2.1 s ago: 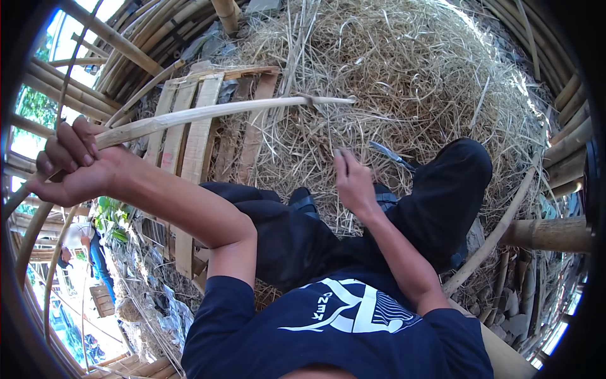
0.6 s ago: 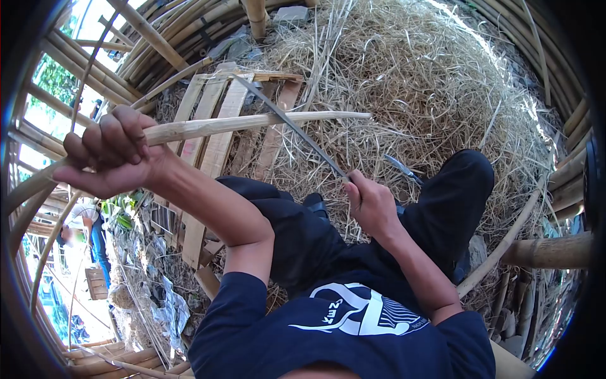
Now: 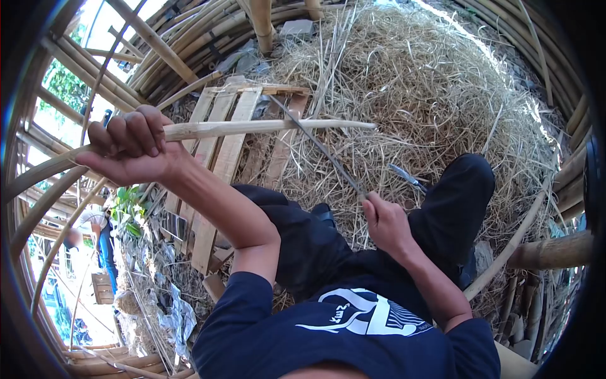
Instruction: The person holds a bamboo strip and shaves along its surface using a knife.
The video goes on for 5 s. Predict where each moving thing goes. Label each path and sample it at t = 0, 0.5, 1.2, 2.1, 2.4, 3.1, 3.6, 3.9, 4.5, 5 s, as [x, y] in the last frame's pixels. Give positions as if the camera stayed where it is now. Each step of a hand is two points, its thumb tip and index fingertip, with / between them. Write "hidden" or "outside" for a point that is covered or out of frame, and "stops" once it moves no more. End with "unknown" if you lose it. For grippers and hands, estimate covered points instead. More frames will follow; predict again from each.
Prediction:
long pale bamboo strip: [194, 130] [201, 131] [221, 127] [218, 122] [221, 125] [222, 123] [212, 112] [218, 101] [230, 97] [232, 101]
long knife with black handle: [324, 152] [321, 135] [266, 131] [325, 129] [335, 136] [371, 145] [304, 114] [245, 108] [280, 109] [286, 113]
left hand: [77, 170]/[114, 158] [75, 177]/[114, 163] [71, 173]/[96, 125] [75, 164]/[101, 115] [74, 171]/[100, 122] [76, 165]/[103, 120] [77, 139]/[114, 121] [76, 120]/[121, 102] [72, 110]/[122, 97] [75, 116]/[120, 103]
right hand: [364, 203]/[370, 203] [351, 175]/[358, 180] [331, 175]/[336, 177] [344, 161]/[350, 168] [344, 163]/[350, 166] [368, 166]/[371, 173] [332, 161]/[334, 170] [298, 170]/[304, 169] [323, 162]/[328, 167] [327, 170]/[335, 175]

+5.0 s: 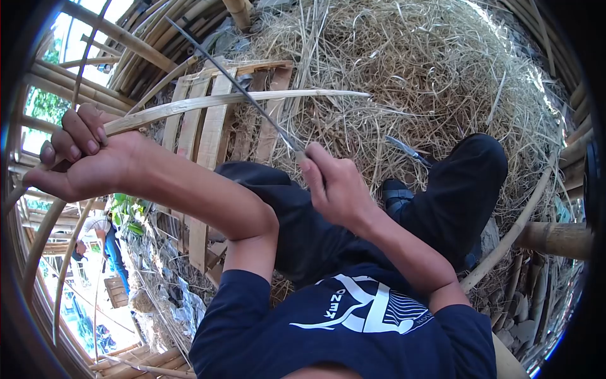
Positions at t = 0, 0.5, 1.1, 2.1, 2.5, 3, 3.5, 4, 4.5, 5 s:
long pale bamboo strip: [175, 107] [162, 117] [166, 123] [172, 118] [173, 120] [180, 120] [183, 130] stops
long knife with black handle: [251, 100] [207, 110] [264, 98] [309, 110] [260, 95] [304, 107] [321, 104] [324, 109] [304, 102] [290, 95]
left hand: [26, 186]/[58, 154] [31, 186]/[62, 156] [30, 202]/[64, 165] [31, 199]/[64, 158] [32, 198]/[68, 167] [34, 205]/[66, 173] [43, 222]/[71, 193] [50, 226]/[74, 200] [48, 225]/[74, 198] [53, 230]/[72, 199]
right hand: [306, 162]/[317, 165] [278, 167]/[292, 167] [301, 151]/[310, 151] [326, 140]/[330, 148] [313, 145]/[318, 154] [329, 141]/[332, 151] [342, 137]/[345, 149] [339, 132]/[344, 143] [333, 131]/[336, 142] [327, 136]/[333, 146]

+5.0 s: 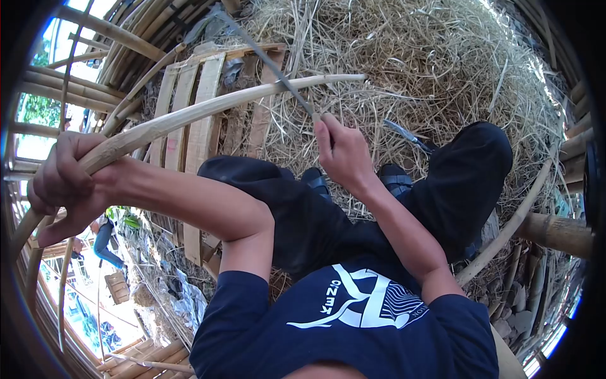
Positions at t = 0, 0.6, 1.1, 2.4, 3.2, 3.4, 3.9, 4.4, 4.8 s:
long pale bamboo strip: [167, 123] [173, 119] [171, 118] [173, 112] [176, 105] [173, 108] [170, 107] [171, 101] [170, 100]
long knife with black handle: [282, 79] [273, 80] [275, 77] [343, 99] [275, 81] [327, 81] [341, 92] [335, 93] [320, 93]
left hand: [42, 246]/[54, 212] [41, 249]/[50, 213] [41, 244]/[50, 207] [28, 223]/[45, 200] [24, 176]/[48, 187] [22, 180]/[47, 190] [21, 179]/[43, 187] [26, 162]/[49, 186] [29, 157]/[49, 181]
right hand: [323, 121]/[329, 132] [326, 127]/[331, 132] [325, 125]/[331, 131] [346, 125]/[348, 133] [322, 135]/[325, 141] [340, 120]/[342, 130] [347, 118]/[349, 127] [339, 122]/[340, 130] [334, 124]/[336, 128]

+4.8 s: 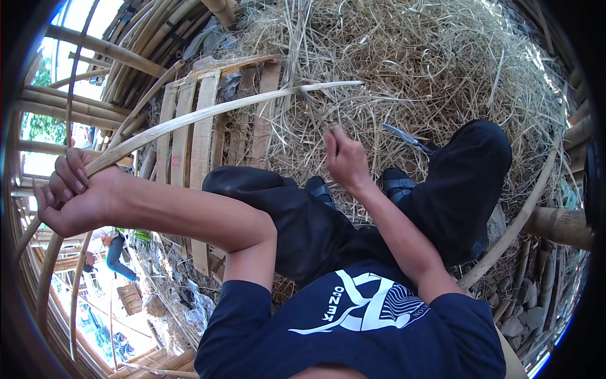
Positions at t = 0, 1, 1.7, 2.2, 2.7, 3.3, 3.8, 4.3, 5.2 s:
long pale bamboo strip: [165, 127] [100, 168] [128, 201] [131, 187] [122, 162] [106, 120] [79, 74] [105, 64] [58, 98]
long knife with black handle: [312, 104] [302, 81] [309, 129] [299, 124] [301, 126] [338, 114] [342, 106] [349, 103] [186, 31]
left hand: [40, 185]/[60, 205] [37, 202]/[62, 205] [43, 282]/[47, 276] unknown
right hand: [328, 134]/[331, 138] [324, 139]/[334, 149] [320, 161]/[331, 167] [316, 168]/[325, 171] [318, 167]/[327, 171] [343, 149]/[347, 162] [349, 147]/[353, 159] [353, 145]/[357, 160] [271, 96]/[290, 95]

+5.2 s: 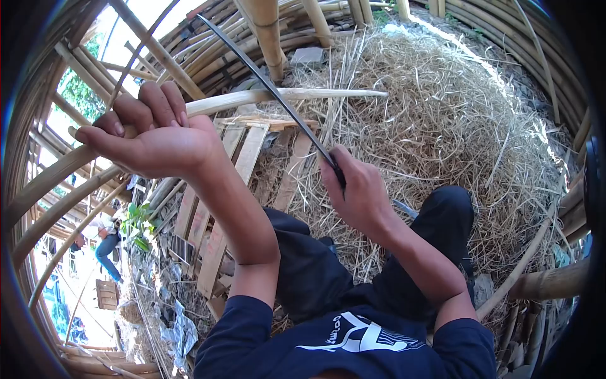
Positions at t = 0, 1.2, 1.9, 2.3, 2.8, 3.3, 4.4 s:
long pale bamboo strip: [204, 106] [200, 76] [208, 88] [208, 87] [215, 89] [215, 99] [228, 95]
long knife with black handle: [279, 98] [313, 83] [264, 86] [266, 82] [307, 97] [323, 96] [284, 90]
left hand: [77, 142]/[130, 131] [95, 89]/[133, 102] [97, 123]/[125, 102] [94, 134]/[126, 98] [91, 141]/[124, 104] [90, 160]/[125, 131] [91, 138]/[129, 118]
right hand: [328, 165]/[339, 167] [328, 146]/[333, 136] [301, 144]/[305, 133] [307, 142]/[309, 132] [327, 142]/[327, 131] [338, 142]/[340, 134] [322, 148]/[324, 139]

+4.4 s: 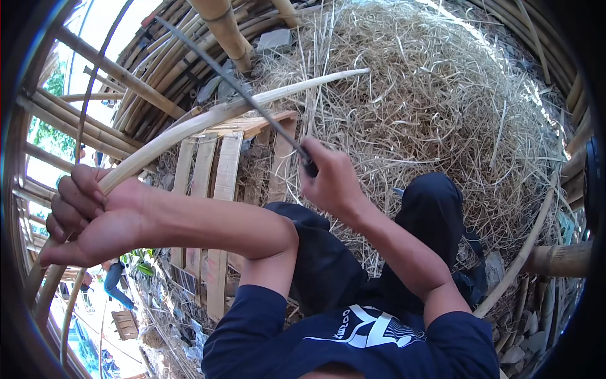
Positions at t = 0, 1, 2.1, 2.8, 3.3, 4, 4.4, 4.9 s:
long pale bamboo strip: [170, 137] [158, 141] [133, 150] [135, 196] [192, 134] [198, 128] [202, 129] [196, 130]
long knife with black handle: [248, 99] [318, 89] [317, 85] [273, 109] [272, 92] [310, 98] [320, 91] [302, 93]
left hand: [44, 262]/[65, 225] [41, 259]/[60, 218] [62, 212]/[82, 156] [55, 263]/[73, 214] [78, 228]/[131, 178] [78, 222]/[125, 174] [79, 226]/[128, 176] [79, 209]/[128, 173]
right hand: [308, 163]/[309, 152] [337, 143]/[338, 135] [340, 140]/[343, 132] [313, 178]/[327, 174] [322, 154]/[331, 164] [332, 133]/[335, 151] [334, 131]/[338, 151] [326, 136]/[326, 150]

